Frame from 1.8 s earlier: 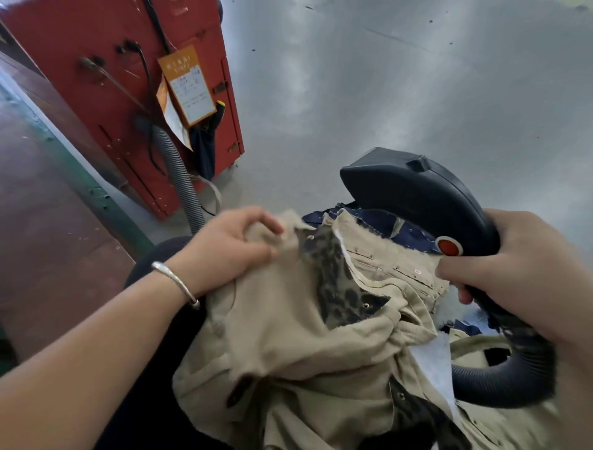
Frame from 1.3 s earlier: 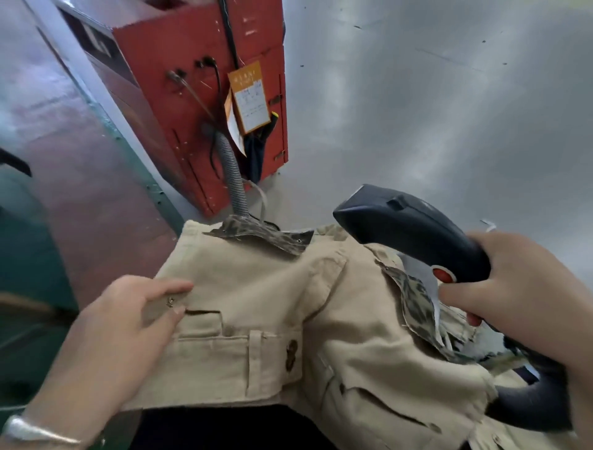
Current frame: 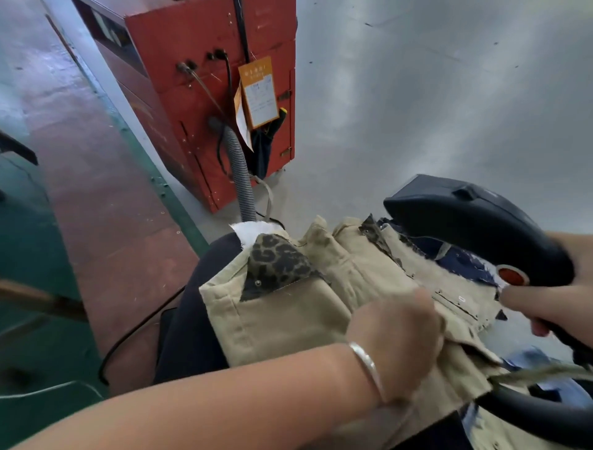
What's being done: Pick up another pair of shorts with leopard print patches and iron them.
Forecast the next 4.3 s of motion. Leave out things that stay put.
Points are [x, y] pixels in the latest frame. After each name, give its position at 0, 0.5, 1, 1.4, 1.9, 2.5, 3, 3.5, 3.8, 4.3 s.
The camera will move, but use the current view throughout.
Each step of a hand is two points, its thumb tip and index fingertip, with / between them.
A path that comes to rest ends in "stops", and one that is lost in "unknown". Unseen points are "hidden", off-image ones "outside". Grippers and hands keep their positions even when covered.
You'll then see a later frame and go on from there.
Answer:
khaki shorts with leopard print patches: [334, 320] [370, 336] [380, 334] [384, 301] [388, 300] [361, 296] [367, 292] [371, 286] [375, 303] [375, 304]
black handheld iron with hose: [482, 225] [467, 244] [468, 225] [455, 231] [477, 249] [434, 304] [384, 218] [473, 257] [465, 293] [389, 229]
left hand: [439, 309]/[424, 293] [284, 291]/[300, 273] [340, 255]/[342, 230] [351, 262]/[341, 235] [369, 305]/[364, 288] [364, 361]/[373, 329] [366, 357]/[376, 337] [370, 323]/[380, 335] [404, 364]/[409, 376] [413, 357]/[412, 384]
right hand: [519, 315]/[519, 303] [483, 318]/[472, 283] [478, 289]/[488, 282] [476, 295]/[459, 260] [502, 330]/[493, 302] [465, 358]/[468, 349] [407, 247]/[408, 242] [495, 322]/[505, 313] [489, 366]/[459, 307] [419, 263]/[417, 256]

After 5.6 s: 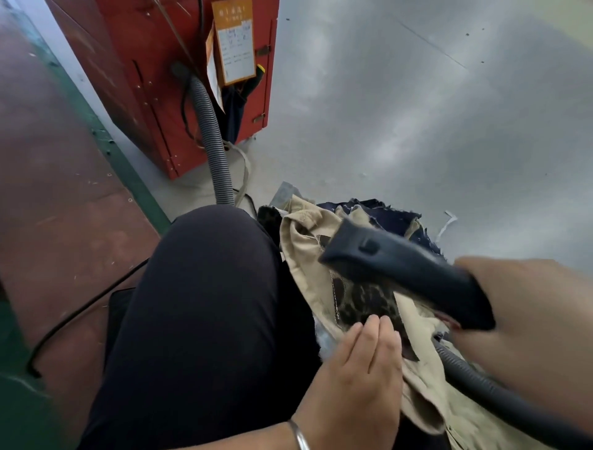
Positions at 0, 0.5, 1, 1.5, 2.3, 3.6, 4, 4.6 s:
khaki shorts with leopard print patches: [357, 302] [359, 298] [360, 297] [362, 292] [360, 295] [359, 297] [359, 295] [378, 348]
black handheld iron with hose: [408, 269] [330, 208] [416, 262] [353, 203] [376, 227] [435, 255] [371, 190] [498, 301]
left hand: [380, 361]/[387, 342] [394, 396]/[385, 351] [400, 402]/[379, 339] [411, 405]/[385, 351] [415, 418]/[389, 358] [383, 343]/[387, 363] [395, 368]/[396, 374] [381, 413]/[381, 408]
right hand: [433, 318]/[446, 305] [365, 233]/[369, 228] [460, 337]/[465, 322] [385, 238]/[388, 235] [405, 266]/[409, 257] [466, 319]/[469, 307] [395, 220]/[395, 217] [529, 384]/[492, 325]

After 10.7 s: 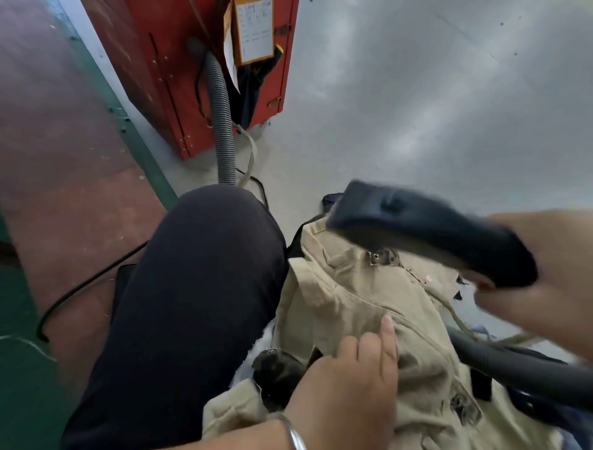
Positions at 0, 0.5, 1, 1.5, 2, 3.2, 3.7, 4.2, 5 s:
khaki shorts with leopard print patches: [361, 325] [351, 336] [346, 337] [377, 336] [362, 320] [347, 289] [335, 290] [340, 290] [332, 293]
black handheld iron with hose: hidden hidden [402, 317] [463, 204] [461, 333] [572, 363] [459, 309] [533, 333] [493, 319]
left hand: [363, 360]/[375, 333] [376, 372]/[381, 367] [397, 380]/[392, 371] [347, 333]/[356, 297] [374, 366]/[370, 377] [354, 350]/[379, 310] [369, 393]/[376, 357] [375, 405]/[402, 374] [388, 381]/[391, 396]

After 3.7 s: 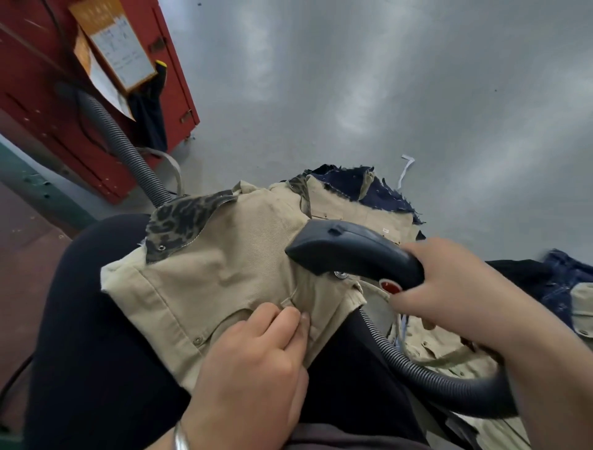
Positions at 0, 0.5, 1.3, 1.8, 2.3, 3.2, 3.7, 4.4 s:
khaki shorts with leopard print patches: [241, 278] [244, 277] [241, 282] [261, 293] [280, 304] [279, 302] [273, 312] [274, 315]
black handheld iron with hose: [359, 252] [406, 251] [366, 253] [385, 222] [406, 189] [359, 157] [299, 206] [288, 220]
left hand: [291, 360]/[301, 325] [296, 369]/[324, 330] [307, 342]/[315, 355] unknown
right hand: [384, 294]/[392, 288] [425, 319]/[411, 283] [397, 315]/[369, 269] unknown

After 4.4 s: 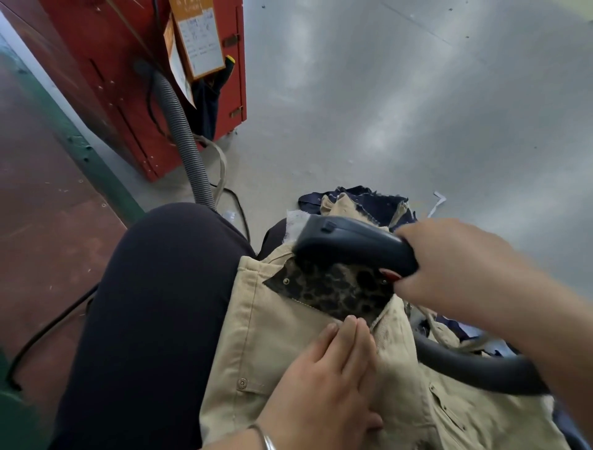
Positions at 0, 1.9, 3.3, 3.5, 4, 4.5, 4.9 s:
khaki shorts with leopard print patches: [315, 334] [294, 326] [252, 321] [253, 316] [245, 319] [245, 318] [248, 314]
black handheld iron with hose: [357, 244] [459, 246] [326, 163] [402, 210] [286, 212] [358, 241] [297, 190]
left hand: [374, 409]/[353, 347] [241, 329]/[242, 274] [401, 402]/[385, 353] [401, 390]/[388, 352] [408, 403]/[405, 366] [410, 401]/[406, 372] [403, 391]/[402, 388]
right hand: [393, 269]/[393, 259] [464, 318]/[481, 309] [354, 200]/[361, 193] [434, 255]/[434, 245] [322, 218]/[334, 211] [398, 256]/[396, 243] [329, 223]/[330, 209]

